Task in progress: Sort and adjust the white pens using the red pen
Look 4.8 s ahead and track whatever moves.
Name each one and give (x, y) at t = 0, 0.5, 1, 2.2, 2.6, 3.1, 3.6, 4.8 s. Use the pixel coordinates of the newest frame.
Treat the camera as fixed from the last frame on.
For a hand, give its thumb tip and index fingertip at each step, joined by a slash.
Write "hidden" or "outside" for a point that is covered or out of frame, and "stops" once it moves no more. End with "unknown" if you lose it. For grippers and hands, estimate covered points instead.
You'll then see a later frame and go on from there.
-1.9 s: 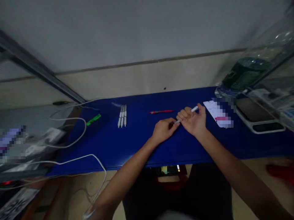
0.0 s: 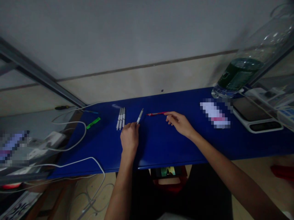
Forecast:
white pen: (139, 119) (132, 114) (126, 115) (125, 118) stops
left hand: (138, 125)/(138, 123) (132, 119)/(130, 121) (128, 119)/(125, 121) (160, 113)/(161, 111) (163, 116)/(161, 117) (164, 116)/(162, 116) (165, 118)/(164, 117) (165, 116)/(164, 113)
right hand: (168, 117)/(164, 115) (167, 117)/(163, 119) (167, 118)/(164, 121) (165, 111)/(164, 111) (167, 116)/(164, 116) (164, 117)/(163, 114) (165, 115)/(164, 116) (165, 112)/(165, 114)

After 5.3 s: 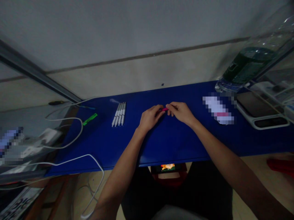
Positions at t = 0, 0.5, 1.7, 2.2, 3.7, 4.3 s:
left hand: (165, 112)/(165, 109) (164, 111)/(163, 110) (165, 112)/(157, 117) (162, 109)/(157, 115) (160, 107)/(156, 114) (158, 105)/(156, 109)
right hand: (166, 106)/(167, 111) (166, 110)/(165, 107) (169, 103)/(168, 100) (176, 99)/(175, 96) (169, 106)/(169, 109) (170, 103)/(170, 110)

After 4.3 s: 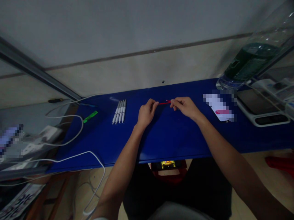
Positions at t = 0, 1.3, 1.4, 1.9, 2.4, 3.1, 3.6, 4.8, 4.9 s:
right hand: (171, 100)/(171, 107) (172, 100)/(171, 103) (173, 98)/(172, 105) (173, 98)/(173, 106) (172, 100)/(174, 107) (174, 97)/(175, 104) stops

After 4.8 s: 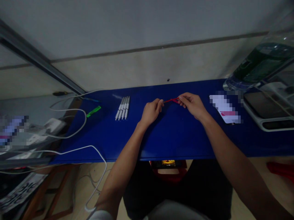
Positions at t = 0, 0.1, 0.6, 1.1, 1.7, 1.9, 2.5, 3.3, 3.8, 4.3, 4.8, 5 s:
left hand: (163, 100)/(163, 107) (163, 101)/(162, 106) (161, 99)/(162, 102) (160, 96)/(160, 106) (162, 99)/(161, 105) (163, 101)/(162, 105) (165, 103)/(164, 106) (173, 112)/(169, 109) (169, 107)/(166, 109) (168, 106)/(166, 105) (166, 105)/(167, 100) (167, 106)/(168, 101)
right hand: (179, 97)/(178, 100) (179, 96)/(178, 101) (179, 96)/(178, 102) (179, 96)/(178, 102) (179, 96)/(180, 103) (179, 96)/(181, 103) (180, 96)/(179, 102) (169, 107)/(171, 113) (176, 97)/(176, 104) (174, 104)/(173, 103) (175, 102)/(172, 101) (173, 103)/(171, 102)

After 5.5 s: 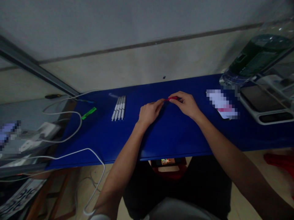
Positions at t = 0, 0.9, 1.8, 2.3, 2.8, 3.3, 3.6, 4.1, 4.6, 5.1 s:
red pen: (168, 100) (167, 102) (166, 101) (166, 106) (167, 106) (167, 105) stops
left hand: (163, 105)/(164, 100) (167, 107)/(165, 105) (165, 104)/(163, 108) (170, 109)/(167, 105) (170, 108)/(169, 102) (169, 107)/(166, 109) (170, 107)/(168, 109) (171, 108)/(170, 104) (166, 106)/(167, 107) (169, 106)/(168, 105)
right hand: (170, 100)/(168, 99) (168, 103)/(167, 102) (168, 103)/(167, 101) (168, 103)/(174, 110) (168, 102)/(172, 108) (168, 103)/(172, 108) (168, 101)/(174, 110) (169, 101)/(176, 109) (168, 102)/(169, 106) (169, 101)/(172, 107)

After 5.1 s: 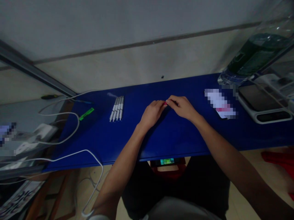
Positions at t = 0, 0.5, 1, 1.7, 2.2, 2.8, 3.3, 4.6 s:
red pen: (165, 103) (165, 105) (164, 102) (163, 100) (164, 102) (159, 100) (167, 97) (171, 105)
left hand: (167, 106)/(166, 106) (166, 107)/(164, 107) (165, 105)/(165, 101) (164, 103)/(164, 101) (165, 105)/(167, 103) (160, 96)/(160, 95) (162, 99)/(161, 101) (170, 111)/(169, 112)
right hand: (167, 101)/(170, 107) (166, 102)/(175, 108) (168, 98)/(174, 106) (167, 100)/(167, 104) (167, 101)/(167, 105) (165, 102)/(162, 100) (174, 91)/(176, 92) (180, 86)/(170, 93)

